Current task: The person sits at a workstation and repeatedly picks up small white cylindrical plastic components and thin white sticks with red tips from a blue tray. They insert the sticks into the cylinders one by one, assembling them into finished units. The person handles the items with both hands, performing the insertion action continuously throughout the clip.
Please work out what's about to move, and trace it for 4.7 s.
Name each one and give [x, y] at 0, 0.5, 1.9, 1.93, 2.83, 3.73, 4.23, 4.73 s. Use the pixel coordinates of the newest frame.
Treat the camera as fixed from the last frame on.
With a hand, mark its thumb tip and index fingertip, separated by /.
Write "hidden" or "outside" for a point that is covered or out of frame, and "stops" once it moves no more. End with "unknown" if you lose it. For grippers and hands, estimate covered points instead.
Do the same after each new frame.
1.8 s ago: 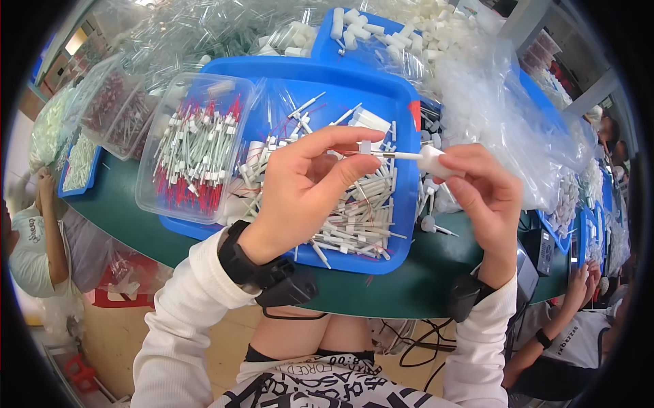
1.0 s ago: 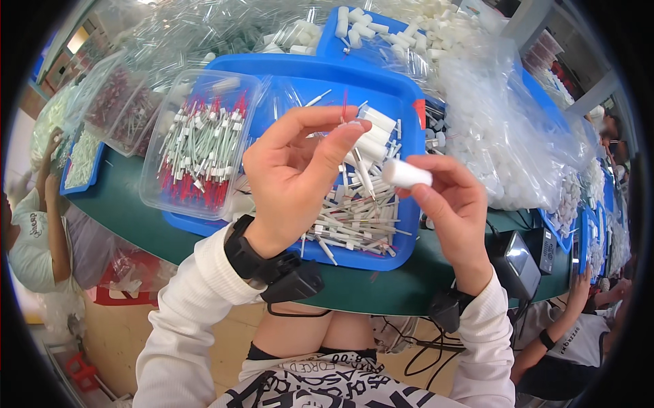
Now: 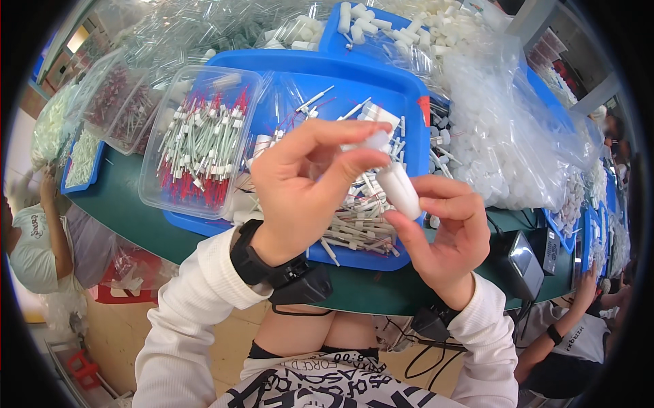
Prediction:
white cylinder: [399, 191] [423, 177] [406, 152] [411, 157] [378, 137] [379, 146] [383, 162] [379, 172]
translucent cap with thin stick and red wire: [377, 142] [403, 153] [372, 144] [377, 148] [347, 121] [351, 133] [352, 156] [348, 163]
clear plastic tube: hidden hidden hidden hidden hidden hidden [443, 178] [430, 181]
left hand: [369, 152]/[368, 133] [379, 176]/[388, 145] [392, 172]/[396, 134] [396, 176]/[399, 136] [367, 141]/[372, 95] [373, 152]/[377, 125] [383, 176]/[385, 149] [381, 193]/[384, 158]
right hand: [388, 217]/[425, 203] [415, 202]/[447, 181] [383, 211]/[395, 159] [375, 213]/[388, 162] [425, 182]/[414, 144] [403, 187]/[419, 153] [413, 187]/[428, 155] [408, 195]/[423, 167]

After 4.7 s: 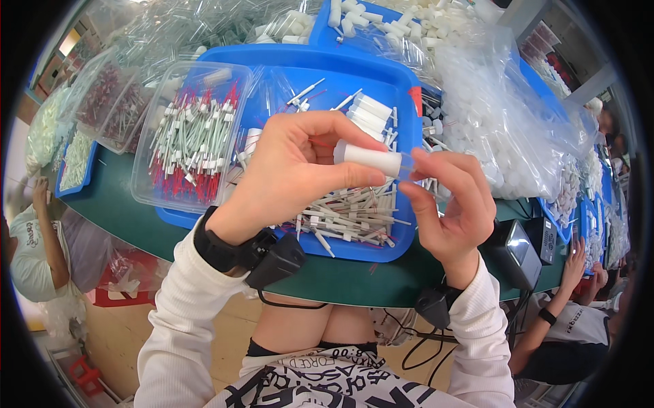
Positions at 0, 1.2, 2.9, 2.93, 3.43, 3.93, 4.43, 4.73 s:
white cylinder: [372, 161] [403, 157] [409, 165] [410, 166] [410, 165] [398, 170] [398, 161] [397, 167]
translucent cap with thin stick and red wire: [340, 153] [372, 149] [382, 159] [382, 159] [384, 155] [374, 162] [374, 153] [373, 162]
clear plastic tube: [424, 169] [421, 163] [412, 166] [412, 167] [413, 166] [400, 171] [400, 162] [399, 168]
left hand: [374, 183]/[377, 148] [363, 164]/[376, 135] [366, 170]/[383, 143] [365, 171]/[383, 146] [371, 168]/[383, 141] [360, 175]/[370, 152] [367, 169]/[373, 143] [363, 175]/[377, 151]
right hand: [402, 184]/[417, 155] [410, 177]/[422, 144] [398, 178]/[405, 145] [398, 179]/[406, 147] [396, 175]/[408, 145] [394, 183]/[399, 156] [392, 170]/[390, 145] [389, 176]/[385, 153]

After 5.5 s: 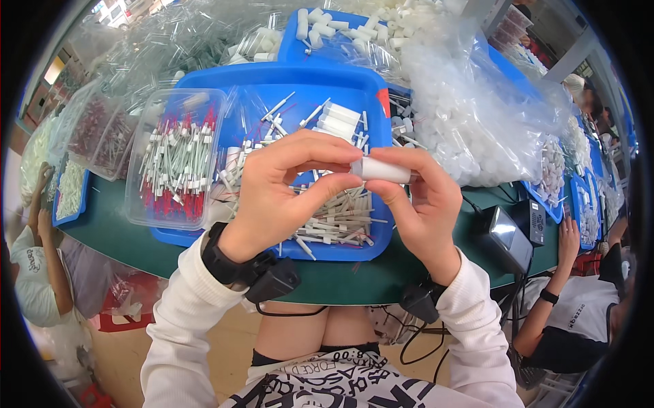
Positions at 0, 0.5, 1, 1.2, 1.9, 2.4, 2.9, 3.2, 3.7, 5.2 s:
white cylinder: [386, 171] [387, 177] [387, 182] [389, 172] [400, 191] [405, 181] [415, 186] [403, 184] [429, 186] [391, 182]
translucent cap with thin stick and red wire: [357, 168] [359, 173] [358, 172] [366, 160] [399, 170] [406, 159] [418, 169] [406, 158] [435, 172] [362, 176]
clear plastic tube: [389, 172] [389, 178] [389, 183] [391, 173] [400, 193] [405, 182] [415, 187] [403, 186] [428, 188] [394, 183]
left hand: [345, 184]/[354, 156] [343, 185]/[356, 162] [340, 185]/[349, 164] [347, 180]/[361, 156] [351, 180]/[356, 169] [345, 177]/[353, 176] [347, 175]/[353, 177] [346, 174]/[352, 175] [340, 166]/[347, 168] [355, 197]/[360, 149]
right hand: [372, 182]/[379, 155] [373, 188]/[381, 162] [373, 186]/[378, 165] [381, 174]/[387, 155] [408, 154]/[401, 193] [418, 144]/[394, 175] [426, 155]/[415, 188] [425, 140]/[396, 172] [444, 155]/[426, 179] [385, 205]/[396, 149]

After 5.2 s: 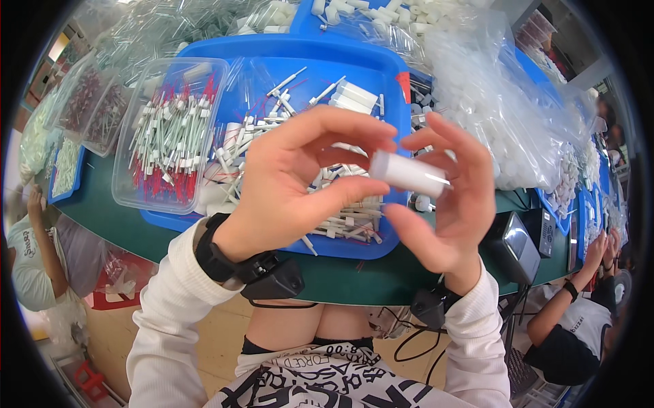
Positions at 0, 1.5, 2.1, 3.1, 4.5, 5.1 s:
white cylinder: [414, 176] [326, 155] [326, 155] [326, 155] [326, 155] hidden
translucent cap with thin stick and red wire: [379, 165] [305, 151] [305, 151] [305, 151] [305, 151] hidden
clear plastic tube: [417, 177] [328, 156] [328, 156] [328, 156] [328, 156] hidden
thin white stick: hidden hidden hidden [312, 83] [248, 68] [367, 107]
left hand: [370, 190]/[382, 134] [299, 105]/[275, 68] [309, 112]/[276, 67] [307, 96]/[325, 94] [252, 83]/[266, 67] [334, 125]/[350, 106]
right hand: [403, 202]/[424, 138] [357, 163]/[368, 115] [472, 99]/[478, 86] [407, 37]/[400, 28] [372, 38]/[392, 33] [446, 119]/[435, 90]

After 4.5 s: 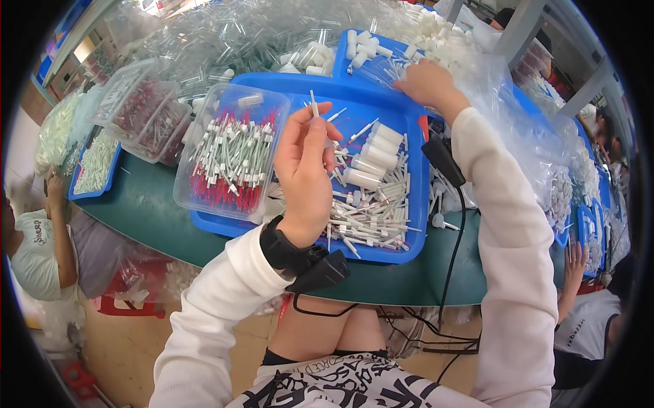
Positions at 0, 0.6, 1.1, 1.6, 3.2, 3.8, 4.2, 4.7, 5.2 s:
thin white stick: [315, 107] [403, 145] [393, 147] [410, 175] hidden hidden hidden hidden hidden
white cylinder: hidden [478, 155] [448, 185] [444, 185] [428, 187] [432, 184] [426, 185] [420, 186] [406, 168]
clear plastic tube: hidden [447, 126] [418, 172] hidden hidden hidden hidden hidden hidden
translucent cap with thin stick and red wire: hidden hidden hidden hidden [390, 155] [404, 164] [402, 169] [397, 177] [381, 162]
left hand: [319, 120]/[327, 107] [379, 158]/[391, 144] [374, 158]/[385, 146] [386, 174]/[402, 168] [388, 170]/[386, 151] [390, 176]/[393, 164] [394, 177]/[395, 163] [403, 187]/[405, 157] [397, 170]/[395, 154]
right hand: [396, 82]/[412, 77] [457, 154]/[449, 133] [432, 192]/[429, 165] [429, 194]/[441, 172] [420, 203]/[435, 175] [428, 196]/[439, 172] [422, 201]/[434, 174] [418, 200]/[430, 167] [401, 209]/[411, 182]

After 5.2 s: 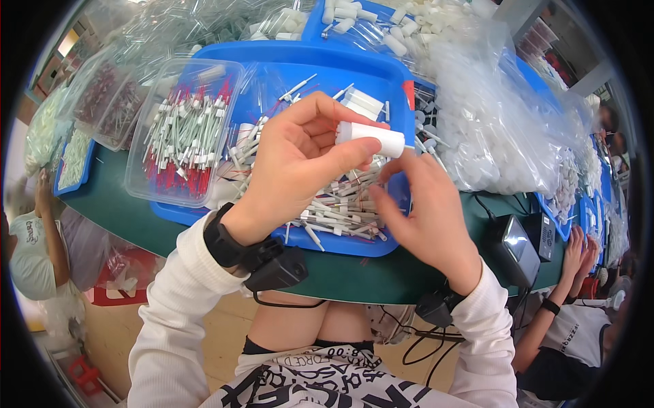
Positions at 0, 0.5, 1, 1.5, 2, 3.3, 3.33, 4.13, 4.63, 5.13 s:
white cylinder: [377, 141] [370, 142] [376, 154] [363, 173] [390, 144] [398, 180] [398, 181] [402, 173] [408, 171] [410, 178]
clear plastic tube: hidden [420, 152] [418, 161] [398, 179] [422, 147] [401, 181] [401, 182] [404, 173] [409, 172] [412, 179]
translucent cap with thin stick and red wire: [344, 134] [336, 135] [345, 149] [336, 162] [357, 141] [371, 173] [372, 174] [375, 170] [381, 159] [380, 172]
left hand: [365, 143]/[363, 123] [359, 141]/[358, 126] [368, 150]/[368, 142] [363, 170]/[363, 160] [356, 158]/[357, 124] [355, 172]/[369, 157] [355, 173]/[368, 157] [357, 184]/[369, 151] [364, 176]/[376, 142] [357, 186]/[374, 160]
right hand: [376, 191]/[388, 158] [407, 174]/[411, 133] [407, 175]/[418, 141] [389, 189]/[391, 158] [429, 163]/[429, 129] [395, 195]/[398, 156] [394, 196]/[398, 157] [395, 185]/[402, 154] [403, 181]/[413, 152] [391, 188]/[407, 163]

